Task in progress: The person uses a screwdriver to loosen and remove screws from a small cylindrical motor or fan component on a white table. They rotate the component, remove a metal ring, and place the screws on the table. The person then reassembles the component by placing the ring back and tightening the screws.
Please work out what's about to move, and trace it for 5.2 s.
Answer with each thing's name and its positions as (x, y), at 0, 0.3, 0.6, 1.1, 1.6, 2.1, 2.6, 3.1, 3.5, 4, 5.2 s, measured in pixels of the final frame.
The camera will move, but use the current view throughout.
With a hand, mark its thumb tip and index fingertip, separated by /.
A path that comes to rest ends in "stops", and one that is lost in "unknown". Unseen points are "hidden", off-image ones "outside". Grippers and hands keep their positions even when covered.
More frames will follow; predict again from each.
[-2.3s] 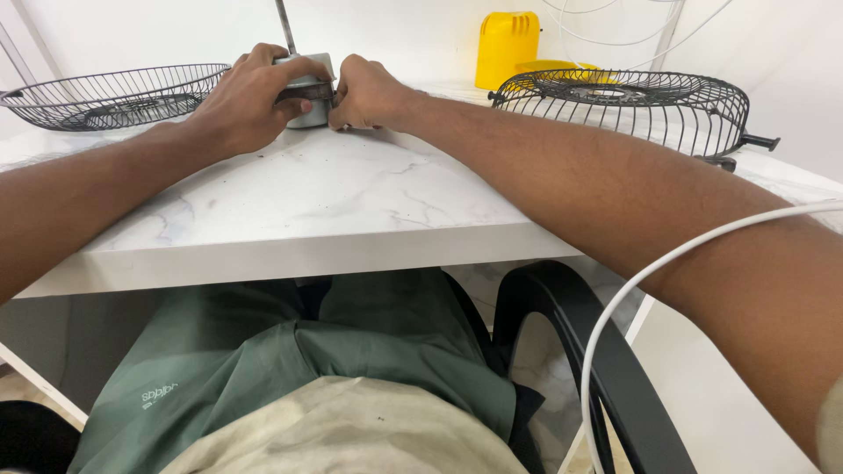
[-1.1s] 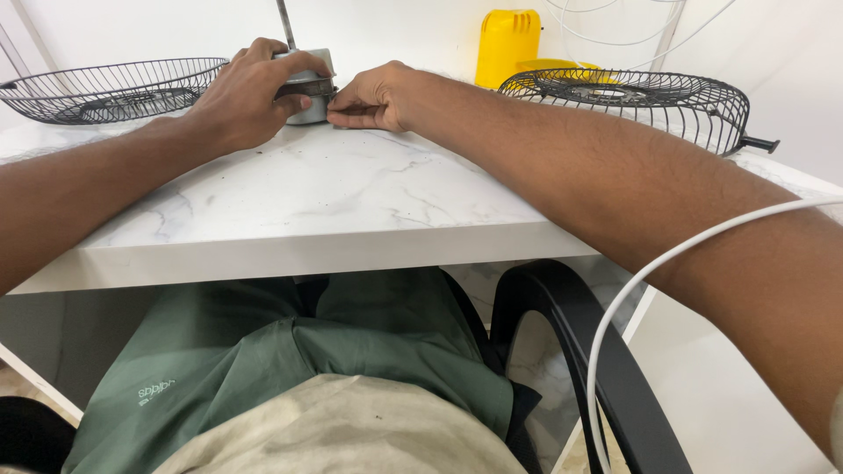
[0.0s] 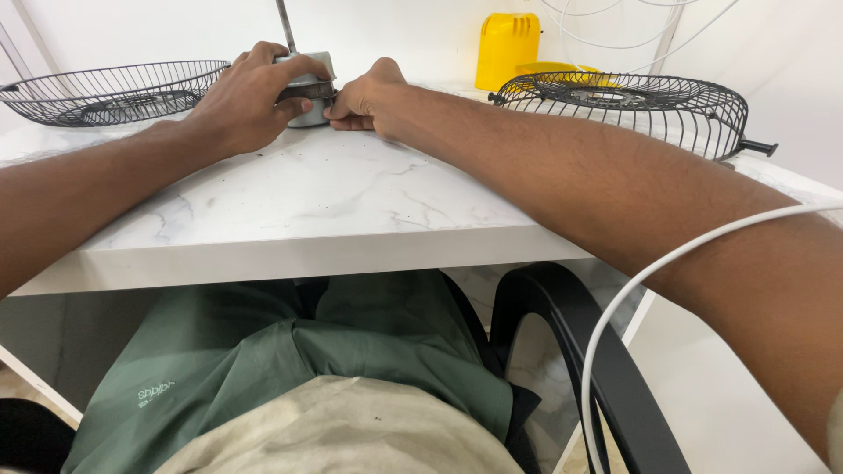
right hand: (328, 112)/(341, 103) (327, 110)/(340, 105) (330, 106)/(348, 94) (327, 112)/(337, 106) (331, 108)/(342, 105) (327, 112)/(339, 105) (336, 100)/(349, 60) (333, 110)/(349, 76) (342, 98)/(344, 65) (336, 108)/(349, 72) (337, 112)/(345, 84)

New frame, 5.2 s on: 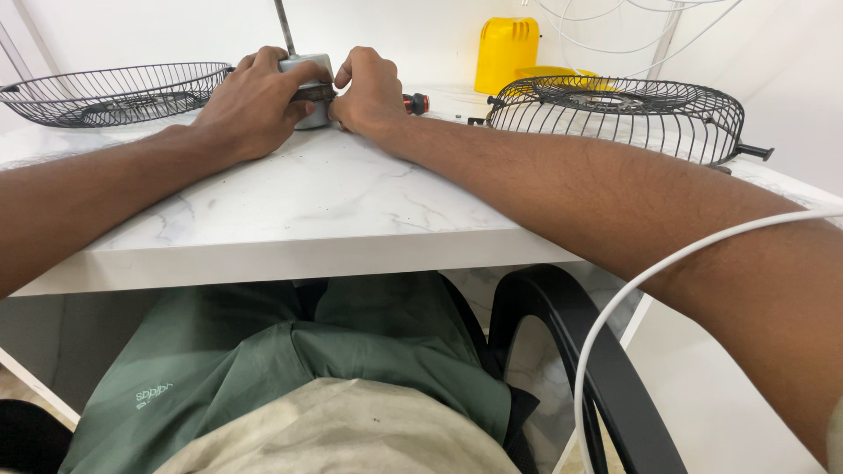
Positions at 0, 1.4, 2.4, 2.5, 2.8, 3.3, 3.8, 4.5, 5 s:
right hand: (337, 113)/(345, 85) (332, 116)/(347, 93) (332, 113)/(342, 112) (332, 115)/(340, 114) (328, 119)/(339, 115) (333, 114)/(342, 112) (341, 107)/(343, 108) (346, 108)/(348, 105) (350, 94)/(344, 96)

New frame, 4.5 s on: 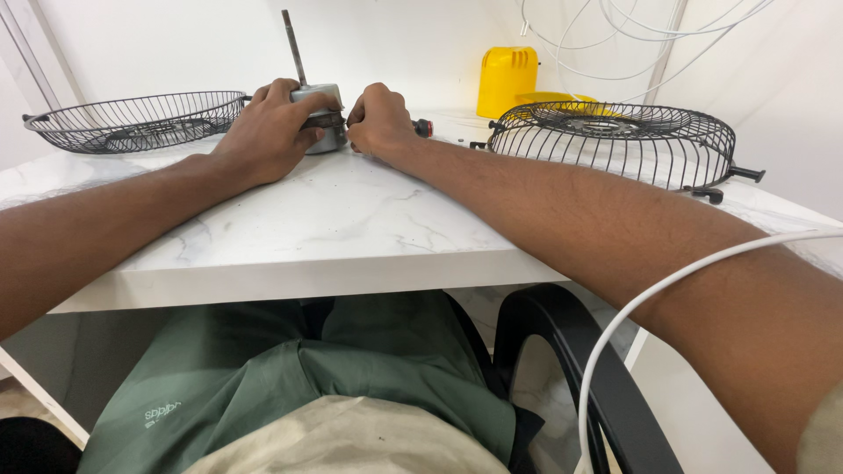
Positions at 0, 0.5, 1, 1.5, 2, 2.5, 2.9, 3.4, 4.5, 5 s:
left hand: (324, 137)/(333, 105) (323, 137)/(332, 105) (300, 139)/(323, 106) (318, 166)/(277, 70) (301, 168)/(263, 144) (317, 157)/(283, 127) (326, 163)/(280, 133) (316, 153)/(283, 125) (292, 140)/(262, 87) (298, 111)/(289, 88)
right hand: (354, 134)/(355, 131) (358, 122)/(352, 123) (349, 133)/(338, 89) (354, 123)/(347, 97) (312, 127)/(327, 91) (310, 122)/(331, 98) (304, 98)/(330, 100) (311, 91)/(332, 97) (341, 104)/(341, 113) (351, 126)/(348, 127)

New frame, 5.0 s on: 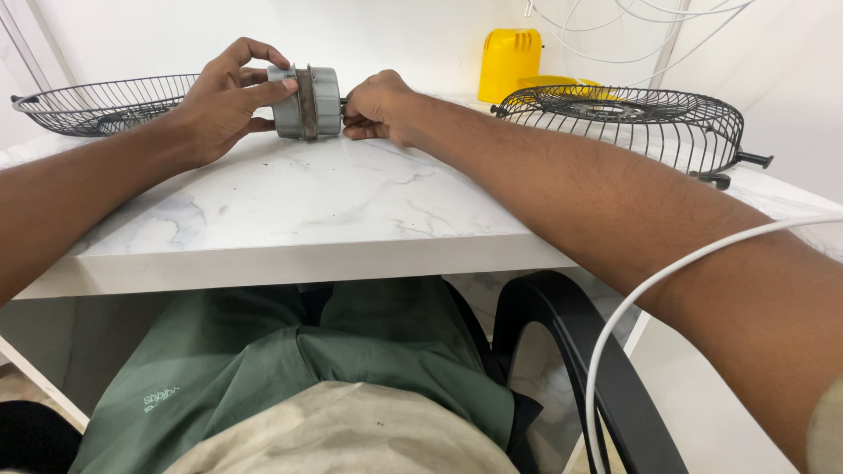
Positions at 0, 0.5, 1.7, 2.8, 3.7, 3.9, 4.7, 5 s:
red and black screwdriver: (416, 107) (416, 107) (406, 46) (395, 63) stops
left hand: (293, 90)/(283, 66) (291, 84)/(288, 72) (279, 83)/(274, 72) stops
right hand: (348, 108)/(345, 109) (410, 100)/(408, 100) (444, 9)/(431, 36) (435, 47)/(422, 46) (423, 36)/(424, 58) (426, 32)/(425, 60) (429, 21)/(437, 65) (429, 41)/(421, 56)

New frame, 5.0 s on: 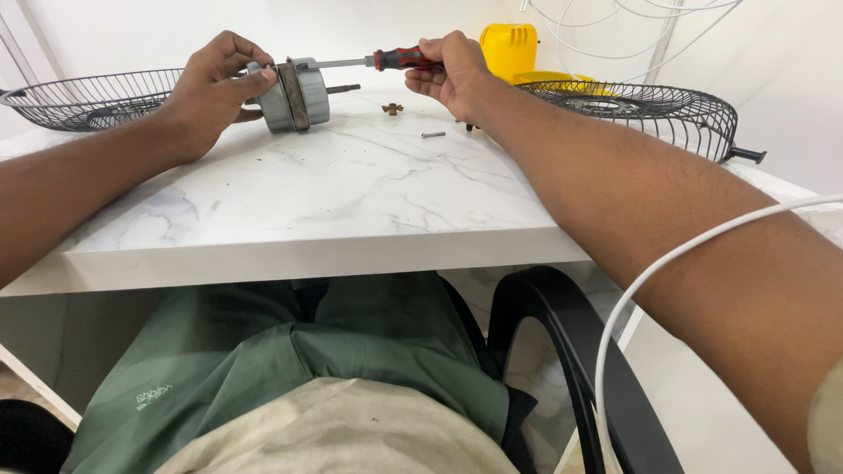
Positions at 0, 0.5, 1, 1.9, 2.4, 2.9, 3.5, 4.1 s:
grey cylindrical fan motor with shaft: (292, 95) (293, 97) (292, 96) (291, 96) (285, 95) (280, 98) (272, 98) (271, 98)
red and black screwdriver: (385, 59) (385, 60) (384, 60) (383, 56) (374, 57) (365, 53) (354, 48) (355, 56)
left hand: (269, 77)/(262, 68) (270, 77)/(264, 73) (270, 78)/(264, 72) (269, 77)/(263, 70) (257, 77)/(255, 67) (250, 77)/(250, 70) (240, 79)/(237, 71) (237, 76)/(236, 72)
right hand: (424, 37)/(416, 52) (425, 32)/(420, 47) (424, 36)/(416, 48) (422, 23)/(422, 54) (411, 33)/(409, 43) (400, 30)/(405, 37) (384, 13)/(400, 38) (390, 27)/(401, 47)

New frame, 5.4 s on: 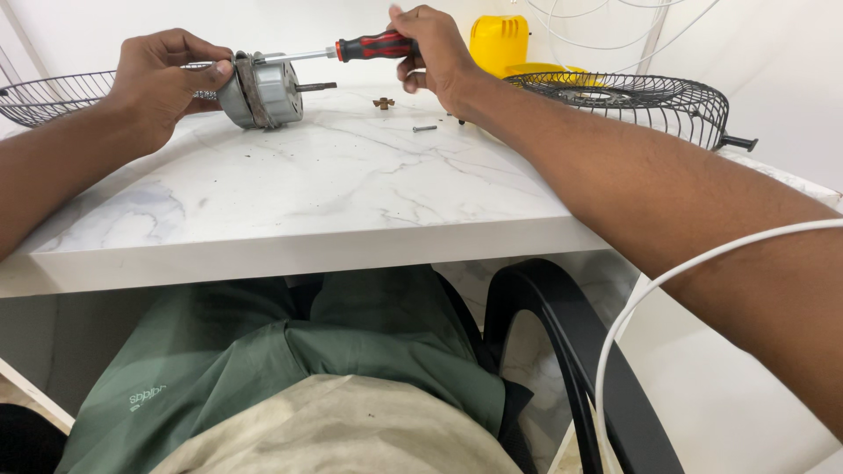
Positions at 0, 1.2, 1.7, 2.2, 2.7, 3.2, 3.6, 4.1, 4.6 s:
right hand: (392, 6)/(397, 36) (389, 16)/(401, 45) (387, 20)/(403, 52) (383, 21)/(396, 47) (387, 19)/(407, 62) (389, 19)/(399, 48) (392, 42)/(392, 35) (384, 32)/(387, 39) (381, 33)/(384, 46)

